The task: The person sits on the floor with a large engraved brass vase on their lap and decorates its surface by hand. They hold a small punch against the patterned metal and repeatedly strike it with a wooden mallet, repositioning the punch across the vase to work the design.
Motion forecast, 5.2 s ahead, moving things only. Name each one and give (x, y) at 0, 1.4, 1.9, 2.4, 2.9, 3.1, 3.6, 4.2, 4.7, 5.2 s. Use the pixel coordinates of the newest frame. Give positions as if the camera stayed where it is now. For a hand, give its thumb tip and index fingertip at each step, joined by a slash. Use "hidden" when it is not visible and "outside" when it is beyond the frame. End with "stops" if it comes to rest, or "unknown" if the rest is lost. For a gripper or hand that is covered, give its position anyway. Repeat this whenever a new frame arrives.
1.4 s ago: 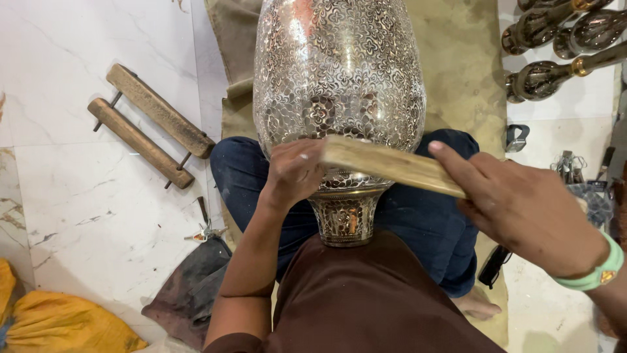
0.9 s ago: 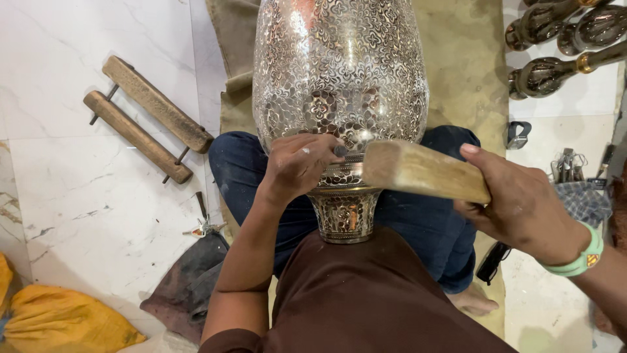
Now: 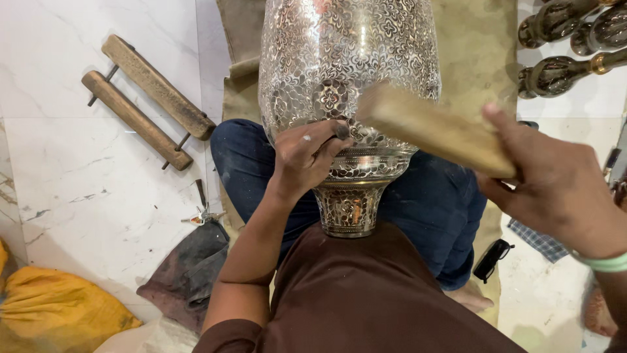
wooden mallet stick: (446, 135) (426, 154) (460, 162) (439, 160) (435, 160) (434, 161) (564, 116) (486, 108) (469, 125) (448, 146)
small dark metal punch: (339, 130) hidden (349, 134) (353, 136) (350, 136) (351, 135) (347, 123) (350, 123) (356, 127) (357, 128)
left hand: (349, 137)/(343, 130) (349, 140)/(346, 126) (349, 144)/(347, 127) (346, 141)/(351, 125) (345, 138)/(354, 124) (345, 139)/(354, 125) (354, 136)/(348, 117) (355, 137)/(351, 116) (357, 140)/(356, 118) (352, 139)/(356, 120)
right hand: (483, 181)/(495, 113) (463, 198)/(479, 144) (468, 204)/(475, 144) (465, 203)/(480, 144) (468, 204)/(481, 150) (471, 203)/(485, 150) (490, 176)/(507, 129) (487, 166)/(519, 102) (476, 165)/(503, 111) (481, 180)/(483, 134)

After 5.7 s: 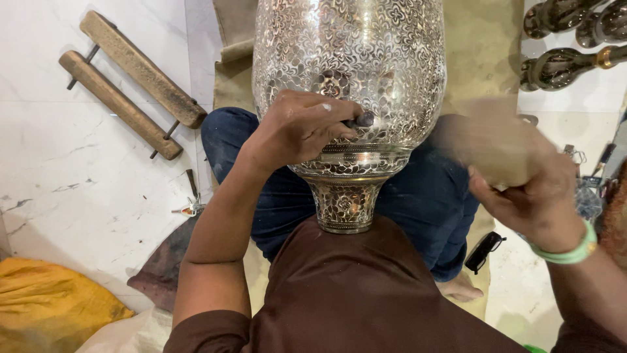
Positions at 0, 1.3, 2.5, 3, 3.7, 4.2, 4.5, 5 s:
wooden mallet stick: (490, 147) (490, 144) (541, 175) (448, 150) (521, 156) (452, 150) (533, 147) (485, 136)
small dark metal punch: (357, 121) (361, 114) (375, 108) (374, 113) (377, 115) (375, 116) (378, 116) (379, 105)
left hand: (344, 129)/(356, 110) (353, 125)/(361, 105) (364, 127)/(382, 96) (363, 129)/(380, 100) (360, 129)/(379, 102) (361, 127)/(381, 102) (362, 123)/(383, 103) (369, 123)/(384, 98)
right hand: (476, 174)/(482, 142) (485, 176)/(500, 118) (478, 179)/(527, 133) (457, 196)/(483, 155) (461, 193)/(487, 162) (459, 196)/(493, 155) (459, 198)/(497, 152) (469, 192)/(509, 132)

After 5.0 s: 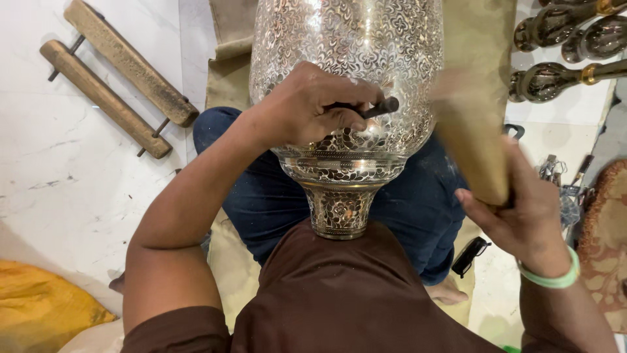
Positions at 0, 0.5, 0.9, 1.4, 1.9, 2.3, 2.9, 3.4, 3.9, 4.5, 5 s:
wooden mallet stick: (475, 142) (453, 148) (489, 162) (549, 169) (527, 131) (548, 127) (524, 131) (480, 130) (442, 127) (548, 180) (485, 108)
small dark metal punch: (375, 109) (378, 105) (378, 107) (385, 117) (386, 119) (386, 119) (386, 120) (386, 119) (382, 117) (386, 121) (337, 99)
left hand: (365, 127)/(381, 103) (363, 126)/(374, 101) (365, 125)/(376, 100) (364, 133)/(394, 105) (365, 136)/(393, 108) (365, 136)/(390, 112) (365, 136)/(388, 114) (366, 134)/(391, 114) (365, 133)/(390, 110) (368, 129)/(393, 110) (345, 122)/(338, 100)
right hand: (459, 196)/(499, 140) (462, 195)/(487, 144) (422, 186)/(446, 178) (444, 180)/(493, 157) (444, 171)/(469, 142) (444, 171)/(471, 141) (448, 173)/(471, 140) (445, 175)/(466, 155) (446, 175)/(476, 145) (461, 163)/(524, 135) (437, 166)/(464, 151)

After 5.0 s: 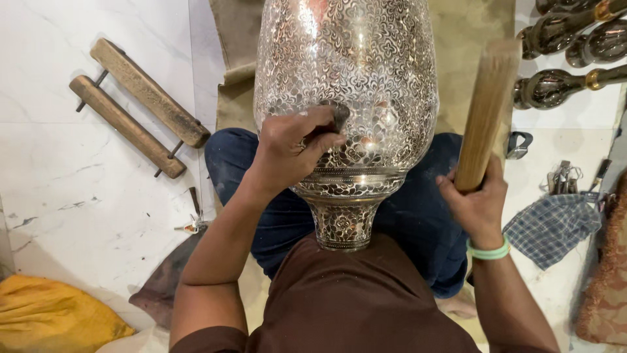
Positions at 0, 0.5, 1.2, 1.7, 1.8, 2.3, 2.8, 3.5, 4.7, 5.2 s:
wooden mallet stick: (485, 118) (415, 82) (410, 88) (392, 109) (415, 96) (412, 107) (405, 103) (460, 86) (493, 120) (454, 115)
small dark metal punch: (335, 118) (338, 116) (340, 121) (336, 126) (342, 122) (344, 120) (342, 121) (337, 99) (373, 125) (375, 127)
left hand: (343, 139)/(336, 119) (345, 138)/(336, 124) (343, 141)/(339, 123) (341, 141)/(341, 122) (342, 141)/(342, 121) (344, 138)/(343, 120) (344, 138)/(342, 118) (346, 124)/(340, 114) (357, 147)/(374, 120) (358, 145)/(376, 122)
right hand: (441, 176)/(467, 160) (441, 138)/(441, 81) (446, 154)/(443, 98) (447, 160)/(450, 101) (447, 158)/(443, 103) (447, 162)/(451, 101) (457, 164)/(459, 104) (465, 157)/(488, 107) (438, 173)/(470, 126) (441, 169)/(476, 118)

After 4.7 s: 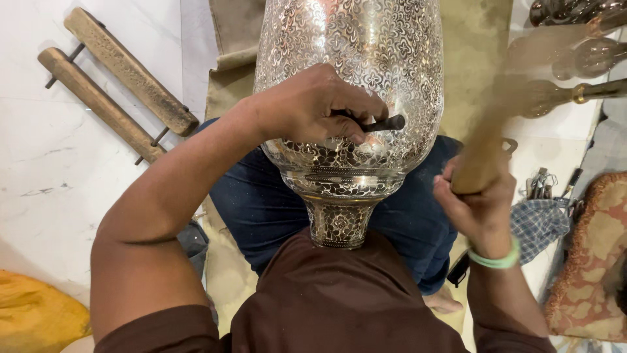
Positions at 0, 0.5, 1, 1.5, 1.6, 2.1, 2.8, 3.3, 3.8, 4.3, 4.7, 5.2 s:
wooden mallet stick: (495, 127) (458, 120) (501, 129) (498, 126) (434, 129) (539, 163) (481, 95) (519, 80) (438, 99) (542, 84) (540, 89) (459, 115)
small dark metal punch: (380, 125) (381, 127) (382, 129) (384, 127) (379, 127) (386, 114) stops
left hand: (361, 146)/(381, 120) (362, 144)/(382, 122) (363, 145)/(384, 125) (363, 144)/(384, 122) (364, 144)/(384, 122) (368, 141)/(389, 107) (371, 129)/(388, 94) (368, 127)/(386, 95) (370, 130)/(385, 104) stops
right hand: (436, 176)/(472, 132) (440, 173)/(480, 124) (447, 179)/(481, 135) (443, 181)/(468, 143) (442, 180)/(468, 142) (448, 181)/(497, 131) (454, 160)/(491, 123) (454, 148)/(481, 105) (454, 153)/(474, 107) (455, 156)/(477, 109) (455, 160)/(475, 121) (459, 166)/(486, 131)

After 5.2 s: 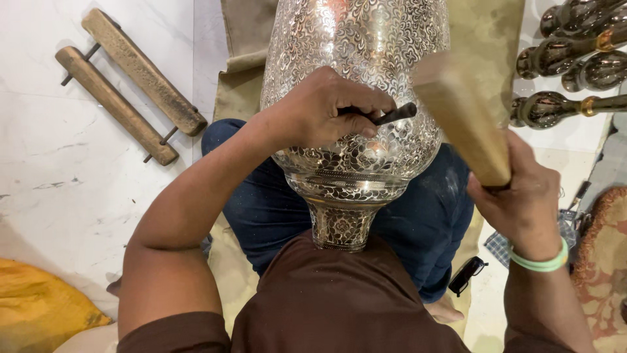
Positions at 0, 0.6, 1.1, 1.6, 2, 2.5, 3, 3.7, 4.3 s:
wooden mallet stick: (465, 123) (518, 113) (490, 95) (485, 105) (434, 54) (424, 8) (412, 57) (419, 72) (432, 61)
small dark metal punch: (392, 116) (393, 114) (388, 110) (362, 94) (363, 95) (362, 92) (363, 92) (364, 95) (371, 85)
left hand: (374, 133)/(394, 108) (377, 129)/(395, 108) (378, 131)/(387, 103) (362, 120)/(361, 89) (364, 118)/(362, 85) (363, 117)/(361, 82) (364, 118)/(361, 81) (366, 116)/(364, 82) (369, 111)/(372, 78)
right hand: (464, 173)/(493, 140) (473, 173)/(498, 126) (467, 151)/(499, 105) (453, 166)/(479, 131) (462, 120)/(476, 68) (468, 110)/(454, 47) (471, 112)/(464, 35) (484, 117)/(478, 51) (492, 118)/(487, 46)

